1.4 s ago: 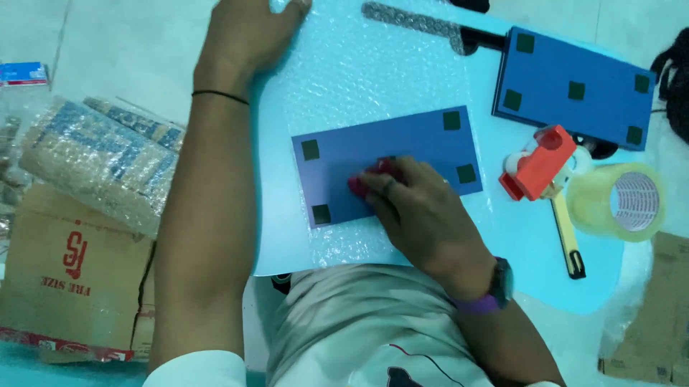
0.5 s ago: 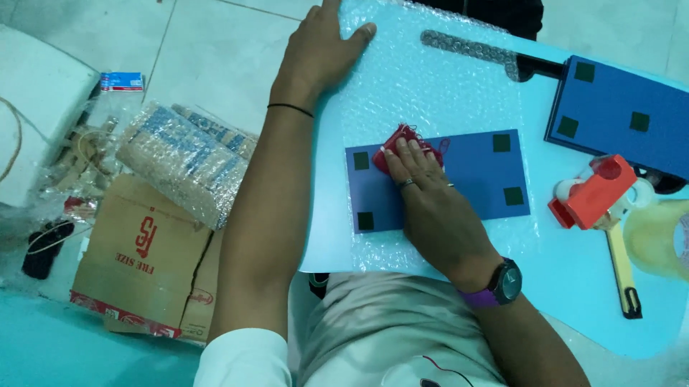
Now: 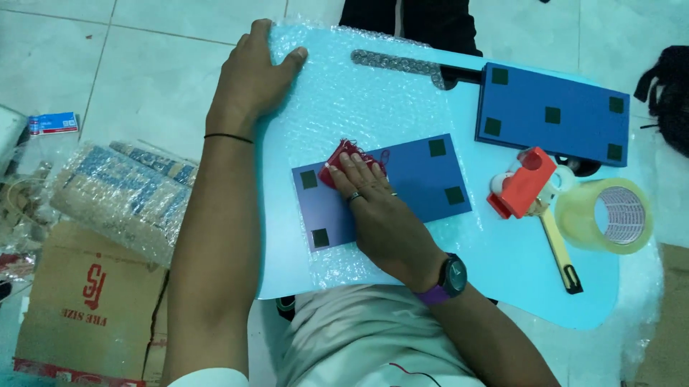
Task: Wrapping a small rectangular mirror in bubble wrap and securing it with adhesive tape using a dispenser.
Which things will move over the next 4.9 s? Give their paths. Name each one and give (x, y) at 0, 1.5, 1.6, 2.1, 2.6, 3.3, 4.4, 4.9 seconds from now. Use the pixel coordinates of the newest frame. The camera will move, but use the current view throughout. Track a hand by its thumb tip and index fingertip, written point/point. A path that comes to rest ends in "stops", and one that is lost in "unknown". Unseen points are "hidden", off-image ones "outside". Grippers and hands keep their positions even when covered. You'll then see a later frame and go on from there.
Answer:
red cloth: (350, 163) (334, 160) (334, 161) (336, 159) (336, 159) (338, 167) (344, 179) (344, 181)
left hand: (297, 54)/(266, 25) (291, 43)/outside (295, 47)/outside (291, 47)/outside (284, 18)/outside (292, 36)/outside stops
right hand: (361, 212)/(329, 167) (331, 198)/(316, 162) (334, 198)/(318, 159) (337, 197)/(319, 162) (336, 198)/(316, 161) (340, 198)/(323, 169) (342, 202)/(322, 180) (343, 205)/(322, 180)

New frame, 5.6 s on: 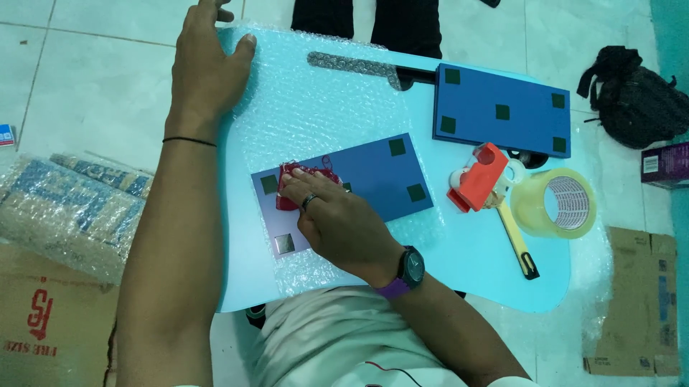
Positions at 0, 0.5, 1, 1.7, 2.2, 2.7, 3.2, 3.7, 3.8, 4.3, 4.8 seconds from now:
red cloth: (306, 185) (303, 184) (299, 178) (294, 193) (310, 181) (309, 185) (307, 187) (307, 187) (308, 187) (306, 186) (296, 180)
left hand: (243, 40)/outside (231, 26)/outside (238, 37)/outside (241, 34)/outside (240, 32)/outside (239, 32)/outside (240, 35)/(213, 4) (242, 35)/(216, 3) (241, 36)/(216, 6) (240, 35)/(217, 3) (239, 38)/(224, 10)

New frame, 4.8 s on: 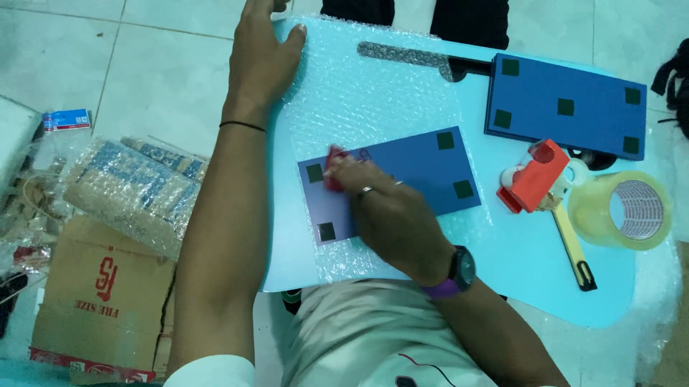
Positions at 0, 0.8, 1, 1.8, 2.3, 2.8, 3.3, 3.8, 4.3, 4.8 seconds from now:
left hand: (297, 31)/(285, 4) (297, 31)/(285, 14) (294, 30)/(282, 12) (297, 36)/(288, 8) (298, 36)/(288, 9) (297, 34)/(287, 12) (298, 35)/(287, 14) stops
right hand: (352, 195)/(333, 175) (342, 199)/(330, 178) (335, 202)/(326, 181) (346, 201)/(325, 174) stops

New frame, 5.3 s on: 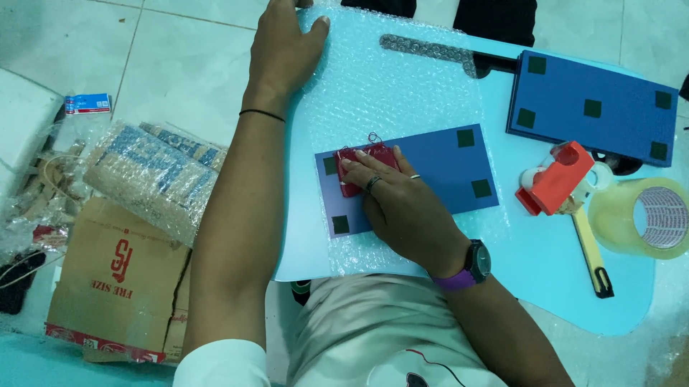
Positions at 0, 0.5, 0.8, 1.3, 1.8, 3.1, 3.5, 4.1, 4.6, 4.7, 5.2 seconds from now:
red cloth: (367, 169) (367, 185) (367, 188) (368, 158) (416, 146) (380, 160) (380, 159) (380, 159) (379, 160) (379, 160) (396, 156)
right hand: (368, 194)/(342, 167) (368, 210)/(347, 182) (371, 212)/(348, 189) (367, 187)/(349, 157) (410, 160)/(398, 144) (383, 183)/(363, 155) (383, 180)/(362, 152) (381, 182)/(362, 154) (380, 183)/(359, 155) (378, 183)/(359, 155) (400, 181)/(378, 153)

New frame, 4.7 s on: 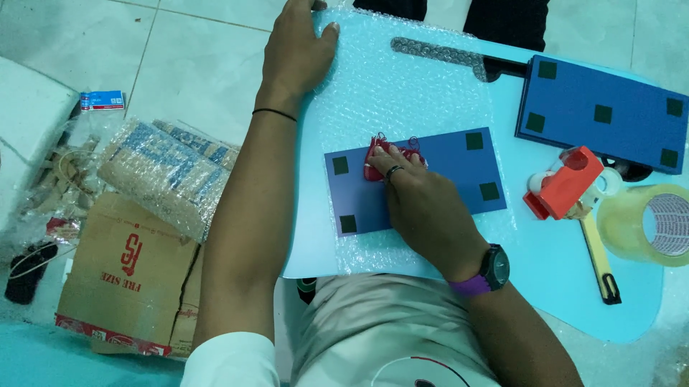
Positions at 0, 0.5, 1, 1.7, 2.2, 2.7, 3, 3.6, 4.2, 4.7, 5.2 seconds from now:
red cloth: (392, 159) (409, 154) (402, 170) (413, 184) (413, 193) (387, 167) (374, 163) (369, 168) (430, 155) (395, 164) (404, 157)
left hand: (329, 28)/(323, 7) (329, 28)/(318, 1) (329, 27)/(320, 3) (332, 27)/outside (328, 29)/(325, 1) (325, 29)/(324, 1) (325, 31)/(323, 2) (323, 31)/outside (325, 29)/outside (325, 31)/(317, 8) (324, 29)/(313, 5)
right hand: (391, 182)/(372, 154) (413, 180)/(392, 152) (403, 199)/(386, 167) (420, 198)/(408, 187) (420, 225)/(396, 195) (393, 183)/(375, 170) (367, 184)/(358, 175) (368, 191)/(353, 175) (434, 177)/(414, 148) (415, 187)/(381, 162) (404, 175)/(380, 158)

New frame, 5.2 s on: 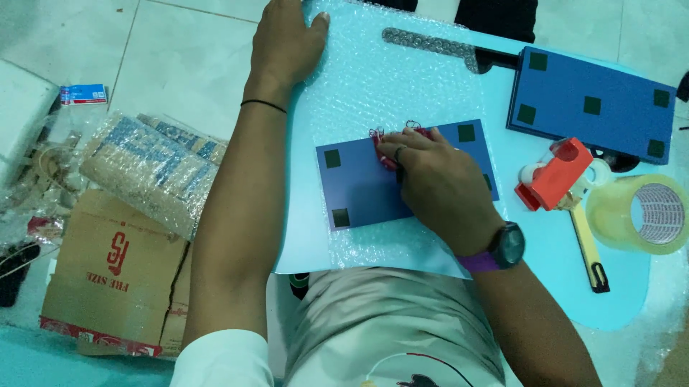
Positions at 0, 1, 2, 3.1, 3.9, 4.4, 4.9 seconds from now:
red cloth: (401, 147) (394, 143) (385, 155) (394, 171) (398, 207) (421, 177) (420, 151)
right hand: (400, 165)/(376, 149) (388, 164)/(374, 151) (381, 164)/(375, 150) (376, 195)/(370, 171) (408, 232)/(384, 213) (425, 189)/(407, 173) (422, 165)/(404, 154)

